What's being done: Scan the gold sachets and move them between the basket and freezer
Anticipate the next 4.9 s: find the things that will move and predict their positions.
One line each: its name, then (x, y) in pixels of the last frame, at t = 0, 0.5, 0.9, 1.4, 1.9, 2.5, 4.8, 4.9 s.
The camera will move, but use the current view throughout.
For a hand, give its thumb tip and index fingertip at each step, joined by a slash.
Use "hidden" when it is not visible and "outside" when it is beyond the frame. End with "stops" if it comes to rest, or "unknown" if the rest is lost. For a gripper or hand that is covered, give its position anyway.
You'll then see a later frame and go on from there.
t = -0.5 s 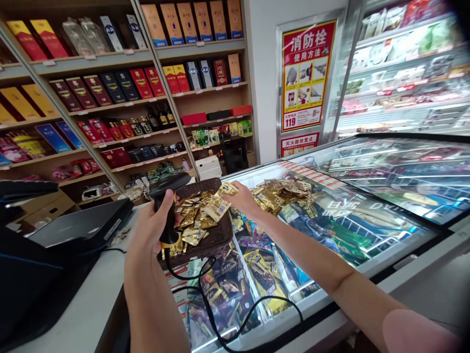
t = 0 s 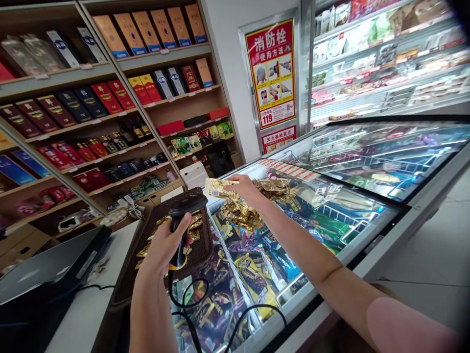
black barcode scanner: (183, 215) (189, 212) (189, 212) (167, 220) (117, 245) (127, 237) (146, 226) (143, 227)
gold sachet: (218, 188) (223, 182) (235, 185) hidden hidden hidden hidden hidden
left hand: (195, 213)/(191, 226) (200, 213)/(196, 225) (201, 213)/(195, 226) (179, 219)/(176, 230) (132, 234)/(133, 248) (139, 233)/(142, 241) (159, 218)/(160, 230) (156, 222)/(155, 233)
right hand: (224, 189)/(226, 184) (228, 185)/(231, 182) (241, 187)/(240, 181) (258, 188)/(258, 187) (192, 233)/(198, 229) (188, 236)/(190, 238) (270, 178)/(271, 183) unknown

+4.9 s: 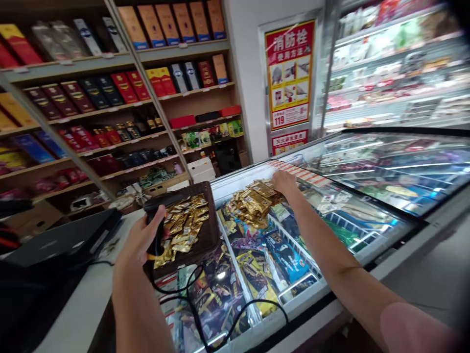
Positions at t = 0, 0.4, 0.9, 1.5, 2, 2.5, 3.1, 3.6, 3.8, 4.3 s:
black barcode scanner: (156, 212) (137, 222) (142, 220) (193, 202) (198, 202) (183, 204) (125, 229) (137, 222) (143, 215) (198, 207)
gold sachet: hidden hidden (181, 226) (229, 189) (238, 180) hidden hidden hidden hidden hidden
gold sachet: hidden hidden hidden hidden hidden hidden hidden (189, 217) (201, 204) (235, 189)
left hand: (168, 208)/(165, 219) (151, 217)/(151, 227) (155, 214)/(156, 225) (204, 203)/(200, 215) (210, 202)/(205, 214) (195, 203)/(190, 215) (142, 220)/(140, 233) (149, 216)/(150, 226) (158, 208)/(160, 221) (208, 208)/(202, 220)

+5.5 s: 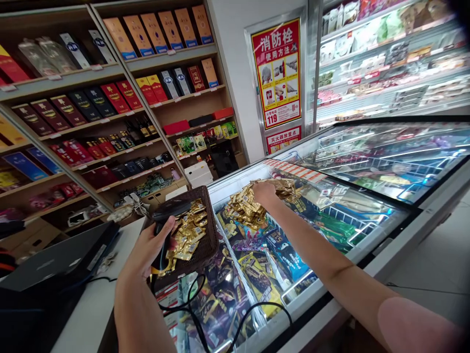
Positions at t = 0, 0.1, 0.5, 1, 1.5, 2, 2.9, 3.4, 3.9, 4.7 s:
black barcode scanner: (164, 219) (159, 222) (131, 238) (130, 239) (161, 218) (200, 211) (184, 212) (144, 235) (140, 235) (178, 215)
gold sachet: hidden hidden hidden (187, 242) (218, 206) (239, 191) hidden hidden hidden hidden
left hand: (178, 217)/(175, 228) (174, 220)/(170, 231) (146, 232)/(147, 243) (142, 233)/(146, 243) (172, 215)/(172, 226) (211, 211)/(205, 224) (196, 212)/(192, 225) (159, 231)/(157, 242) (152, 231)/(155, 241) (189, 214)/(186, 225)
right hand: (255, 198)/(254, 192) (254, 197)/(254, 192) (197, 226)/(189, 227) (187, 230)/(184, 234) (221, 199)/(221, 200) (242, 187)/(243, 186) (263, 185)/(263, 183) (213, 216)/(214, 215) unknown

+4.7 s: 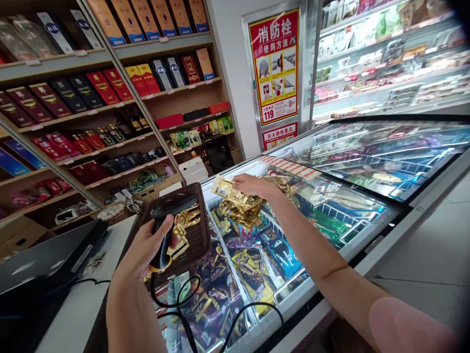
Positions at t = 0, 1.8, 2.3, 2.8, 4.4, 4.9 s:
black barcode scanner: (165, 216) (124, 231) (95, 247) hidden (185, 215) (138, 230)
gold sachet: hidden hidden (177, 246) (208, 204) hidden hidden
left hand: (177, 214)/(175, 226) (138, 228)/(138, 237) (112, 236)/(116, 248) unknown
right hand: (234, 188)/(234, 191) (246, 191)/(244, 192) (175, 256)/(176, 232) (208, 193)/(209, 189) unknown

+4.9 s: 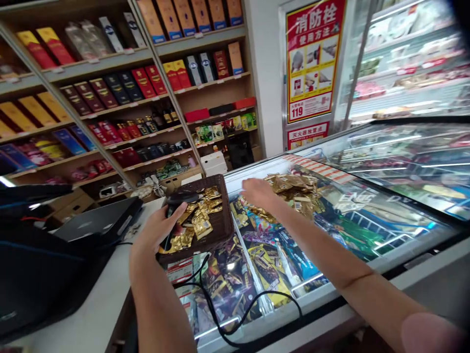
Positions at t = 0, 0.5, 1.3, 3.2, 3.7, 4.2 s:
black barcode scanner: (175, 204) (159, 206) (221, 200) (146, 213) (152, 210) (163, 203)
left hand: (189, 204)/(183, 215) (173, 204)/(172, 215) (231, 205)/(220, 217) (161, 209)/(158, 221) (164, 208)/(162, 219) (176, 204)/(173, 214)

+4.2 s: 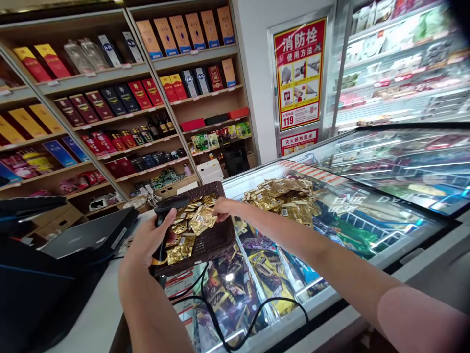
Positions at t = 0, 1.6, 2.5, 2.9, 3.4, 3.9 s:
black barcode scanner: (165, 211) (204, 203) (139, 223) (153, 217) (164, 213) (210, 205)
gold sachet: hidden hidden hidden (202, 219) (204, 216) (262, 198)
left hand: (179, 211)/(175, 222) (217, 207)/(208, 218) (153, 217)/(154, 230) (165, 212)/(164, 223) (177, 209)/(174, 221) (219, 209)/(211, 224)

